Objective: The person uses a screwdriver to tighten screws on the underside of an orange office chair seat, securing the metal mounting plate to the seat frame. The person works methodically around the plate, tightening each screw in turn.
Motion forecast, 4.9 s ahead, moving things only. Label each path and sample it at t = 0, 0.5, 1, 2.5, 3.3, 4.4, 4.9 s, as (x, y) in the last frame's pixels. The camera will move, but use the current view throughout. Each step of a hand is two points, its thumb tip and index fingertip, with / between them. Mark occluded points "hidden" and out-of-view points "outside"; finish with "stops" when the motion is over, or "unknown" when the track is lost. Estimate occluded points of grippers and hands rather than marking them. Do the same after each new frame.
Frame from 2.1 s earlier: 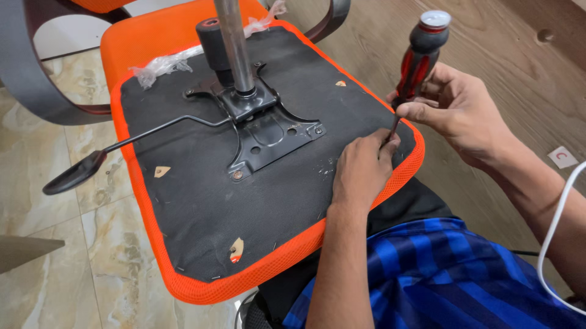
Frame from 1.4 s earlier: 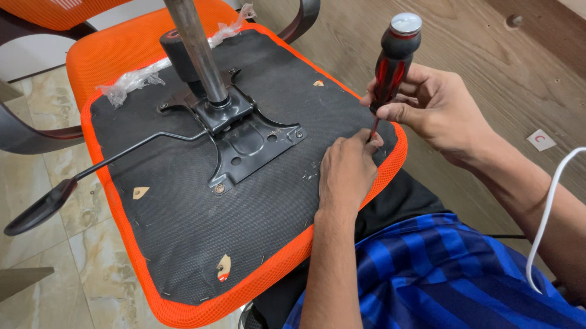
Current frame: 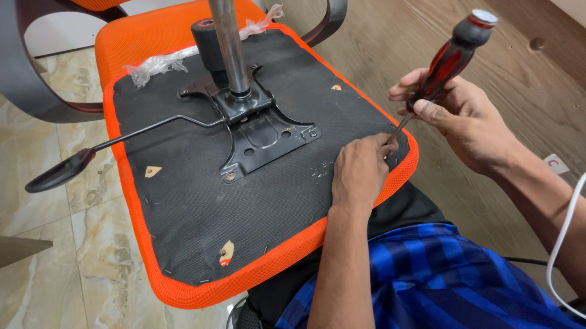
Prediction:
red and black screwdriver: (446, 66) (433, 69) (426, 67) (425, 61) (425, 62) (430, 60) (420, 62)
right hand: (419, 110)/(411, 83) (400, 112)/(408, 86) (405, 110)/(406, 82) (401, 102)/(400, 78) (405, 101)/(403, 73) (404, 106)/(411, 79) (404, 106)/(405, 75)

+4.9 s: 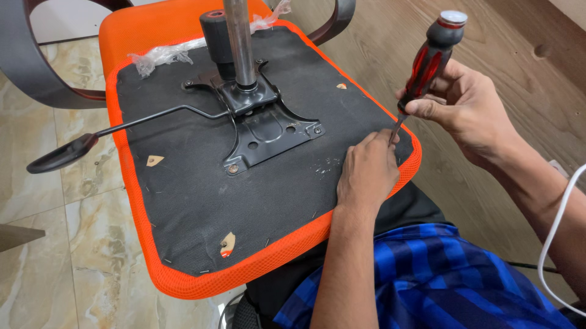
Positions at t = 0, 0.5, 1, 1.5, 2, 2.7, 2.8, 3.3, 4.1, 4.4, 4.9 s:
red and black screwdriver: (428, 65) (433, 70) (445, 65) (427, 64) (433, 66) (415, 72) (416, 70) (422, 67) (439, 69) (429, 69) (450, 67)
left hand: (394, 146)/(393, 139) (389, 151)/(395, 140) (391, 150)/(393, 141) (387, 151)/(390, 142) (387, 151)/(388, 142) (384, 157)/(389, 145) (389, 151)/(389, 142) (388, 153)/(390, 144) (392, 151)/(391, 141) (393, 144)/(389, 140) (391, 159)/(393, 139)
right hand: (409, 108)/(412, 77) (405, 114)/(411, 85) (418, 107)/(418, 82) (416, 104)/(408, 80) (418, 113)/(409, 91) (402, 114)/(397, 86) (397, 115)/(397, 87) (408, 111)/(404, 89) (406, 110)/(399, 93) (411, 111)/(405, 90) (417, 105)/(414, 90)

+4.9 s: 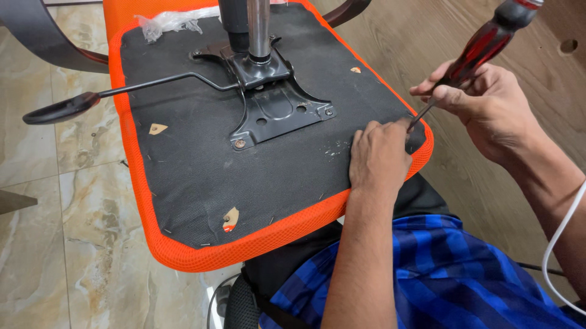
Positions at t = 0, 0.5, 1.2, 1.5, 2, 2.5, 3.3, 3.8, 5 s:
red and black screwdriver: (478, 52) (475, 53) (473, 54) (467, 48) (457, 46) (463, 49) (447, 40) (455, 41) (470, 39)
left hand: (403, 148)/(407, 128) (407, 139)/(407, 133) (411, 133)/(413, 128) (414, 128)/(412, 122) (409, 128)/(411, 123) (404, 135)/(411, 122) (403, 137)/(411, 123) (401, 136)/(406, 127) (402, 142)/(406, 129)
right hand: (438, 91)/(436, 76) (438, 93)/(434, 73) (449, 83)/(444, 58) (439, 83)/(444, 61) (441, 75)/(435, 55) (460, 72)/(440, 48) (427, 77)/(420, 58) (428, 83)/(431, 61) (440, 79)/(439, 61)

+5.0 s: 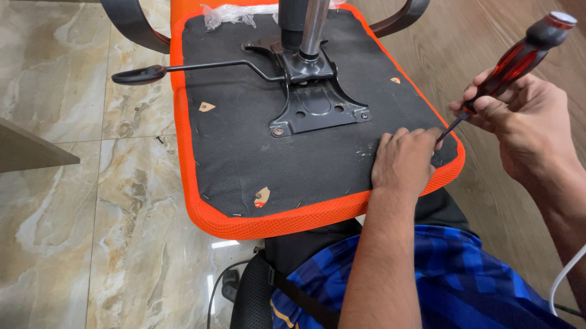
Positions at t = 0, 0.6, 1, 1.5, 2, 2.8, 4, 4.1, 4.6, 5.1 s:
red and black screwdriver: (513, 66) (509, 66) (512, 66) (514, 66) (515, 66) (484, 66) (369, 72) (369, 71) (315, 52) (304, 29)
small dark screw: hidden hidden hidden hidden hidden (425, 134) (321, 150) (321, 148) (287, 110) (272, 119)
left hand: (428, 157)/(434, 145) (429, 159)/(435, 146) (430, 162)/(438, 146) (431, 153)/(435, 146) (429, 154)/(435, 143) (414, 153)/(421, 139) (194, 169)/(182, 177) (198, 171)/(185, 178) (246, 130)/(236, 112) (271, 127)/(269, 113)
right hand: (477, 100)/(479, 83) (479, 99)/(477, 79) (479, 100)/(478, 85) (479, 96)/(475, 81) (479, 95)/(480, 83) (493, 59)/(489, 53) (366, 71)/(364, 68) (366, 69)/(363, 65) (319, 42)/(318, 48) (292, 54)/(290, 38)

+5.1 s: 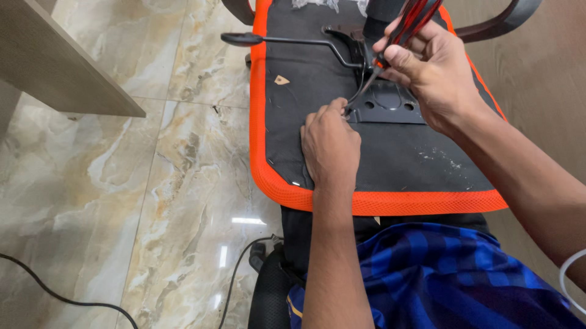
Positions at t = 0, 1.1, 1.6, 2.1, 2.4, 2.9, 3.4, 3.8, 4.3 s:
red and black screwdriver: (407, 26) (399, 19) (397, 26) (390, 30) (391, 28) (387, 30) (393, 27) (401, 27) (395, 27)
left hand: (343, 118)/(342, 104) (336, 100)/(340, 87) (348, 105)/(352, 94) (356, 109)/(353, 101) (354, 110)/(355, 98) (361, 101)/(355, 97) (386, 70)/(361, 55) (391, 70)/(374, 55) (385, 64)/(377, 53)
right hand: (388, 49)/(390, 32) (388, 34)/(386, 19) (381, 48)/(383, 30) (369, 59)/(378, 26) (360, 55)/(373, 25) (376, 50)/(374, 31) (378, 49)/(375, 33) (382, 47)/(376, 25) (376, 45)/(373, 28)

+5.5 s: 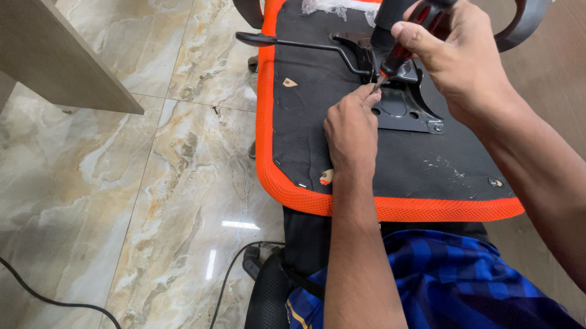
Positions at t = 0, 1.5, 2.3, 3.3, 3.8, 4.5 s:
left hand: (373, 97)/(375, 93) (364, 109)/(366, 107) (362, 116)/(354, 111) (365, 110)/(363, 109) (364, 111)/(361, 110) (367, 110)/(363, 105)
right hand: (395, 31)/(402, 35) (392, 55)/(393, 35) (389, 58)/(392, 28) (387, 53)/(391, 31) (383, 59)/(392, 30) (391, 69)/(390, 30)

